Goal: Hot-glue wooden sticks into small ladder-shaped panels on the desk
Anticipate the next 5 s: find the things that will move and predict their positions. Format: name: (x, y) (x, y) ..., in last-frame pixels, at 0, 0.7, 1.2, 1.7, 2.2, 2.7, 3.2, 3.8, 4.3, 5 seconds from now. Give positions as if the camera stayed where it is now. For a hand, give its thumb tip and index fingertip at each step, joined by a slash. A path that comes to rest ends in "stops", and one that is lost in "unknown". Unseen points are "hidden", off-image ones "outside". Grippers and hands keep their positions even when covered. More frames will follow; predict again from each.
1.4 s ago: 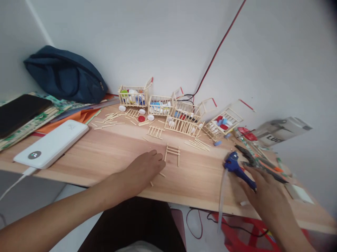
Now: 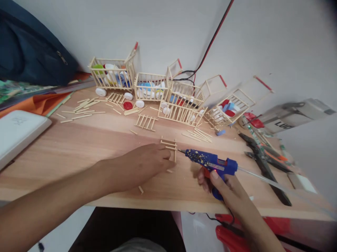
blue hot glue gun: (213, 164) (210, 166) (209, 165) (209, 165) (209, 165) (209, 165) (210, 166) (219, 170) (234, 162) (232, 155)
short thin wooden stick: (168, 171) hidden hidden hidden hidden hidden hidden hidden (173, 152) (173, 154)
left hand: (165, 169)/(174, 173) (157, 173)/(173, 165) (162, 167)/(172, 167) (159, 168)/(171, 168) (159, 170)/(175, 167) (159, 170)/(172, 167) (158, 170)/(172, 167) (158, 171)/(170, 169) (171, 152)/(169, 157) (170, 151)/(169, 155)
right hand: (209, 171)/(201, 180) (205, 173)/(203, 186) (205, 172)/(205, 185) (203, 172)/(204, 183) (203, 171)/(204, 181) (203, 173)/(208, 186) (203, 174)/(206, 186) (211, 178)/(209, 187) (225, 171)/(223, 170) (227, 162)/(230, 161)

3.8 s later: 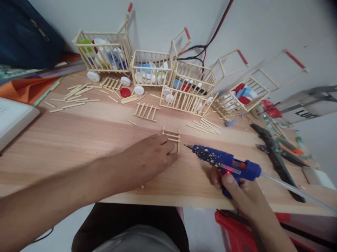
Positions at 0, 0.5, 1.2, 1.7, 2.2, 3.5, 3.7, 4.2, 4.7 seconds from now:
blue hot glue gun: (229, 165) (247, 156) (244, 148) (238, 152) (236, 153) (236, 157) stops
left hand: (159, 165)/(172, 163) (173, 145)/(172, 150) (173, 144)/(172, 149) (173, 145)/(172, 148) (173, 146)/(171, 149) (177, 147)/(170, 151) (178, 148)/(171, 152) stops
right hand: (219, 174)/(215, 182) (235, 167)/(232, 164) (236, 155)/(239, 154) (231, 158)/(239, 152) (230, 160)/(237, 153) (183, 170)/(178, 156) (183, 172)/(178, 156) (183, 172)/(179, 156) (183, 166)/(179, 151)

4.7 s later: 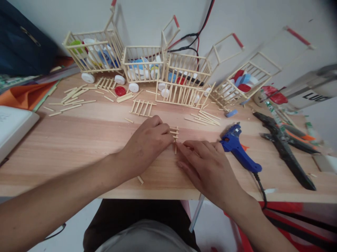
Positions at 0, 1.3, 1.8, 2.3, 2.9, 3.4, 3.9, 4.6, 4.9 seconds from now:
blue hot glue gun: (236, 147) (236, 147) (243, 144) (228, 145) (201, 147) (193, 151) (189, 148) stops
small wooden ladder panel: (174, 138) (167, 139) stops
short thin wooden stick: (174, 142) (166, 143) stops
left hand: (176, 144)/(171, 146) (147, 136)/(151, 140) (151, 145)/(156, 152) (147, 139)/(150, 144) (145, 138)/(149, 143) (146, 139)/(148, 145) (147, 137)/(151, 145) (149, 141)/(151, 149) (149, 148)/(156, 156)
right hand: (182, 160)/(177, 145) (235, 156)/(243, 149) (246, 154)/(249, 147) unknown

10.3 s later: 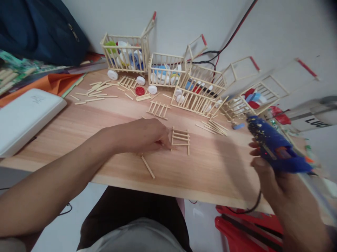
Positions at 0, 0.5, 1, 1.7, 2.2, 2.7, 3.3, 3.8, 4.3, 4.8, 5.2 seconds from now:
blue hot glue gun: (274, 146) (263, 154) (261, 157) stops
small wooden ladder panel: (181, 141) (181, 142) (180, 141) (177, 138) (177, 137) (177, 137) (178, 138) (178, 138) (181, 139) (189, 140) (189, 138)
right hand: (258, 159)/(254, 149) (257, 160)/(263, 154) (270, 151)/(270, 139) (180, 144)/(179, 145) (181, 142)/(181, 143) (181, 142)/(180, 142) (181, 142)/(181, 143) (180, 142)/(181, 144) (188, 141)/(188, 139) (193, 152)/(197, 155) (194, 149)/(197, 155)

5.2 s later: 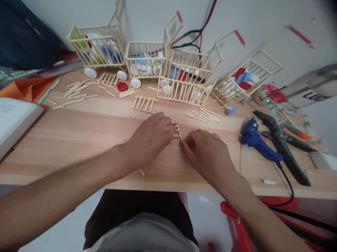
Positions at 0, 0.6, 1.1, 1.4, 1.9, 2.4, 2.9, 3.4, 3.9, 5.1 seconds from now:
small wooden ladder panel: (176, 131) (177, 131) (177, 132) (176, 131) (176, 132) (175, 132) (175, 132) (169, 134) (166, 134) (165, 137)
left hand: (173, 135)/(170, 140) (173, 135)/(170, 140) (173, 136)/(170, 141) (175, 136)/(171, 141) (173, 137)/(169, 142) (172, 137)/(169, 141) (172, 137)/(168, 142) (169, 124)/(167, 129) (150, 112)/(155, 118) (137, 119)/(143, 124)
right hand: (184, 141)/(189, 147) (185, 142)/(189, 149) (184, 142)/(189, 149) (181, 143)/(186, 146) (182, 143)/(186, 149) (182, 143)/(186, 149) (181, 143)/(185, 149) (181, 145)/(187, 148) (176, 150)/(169, 137) (212, 161)/(207, 154)

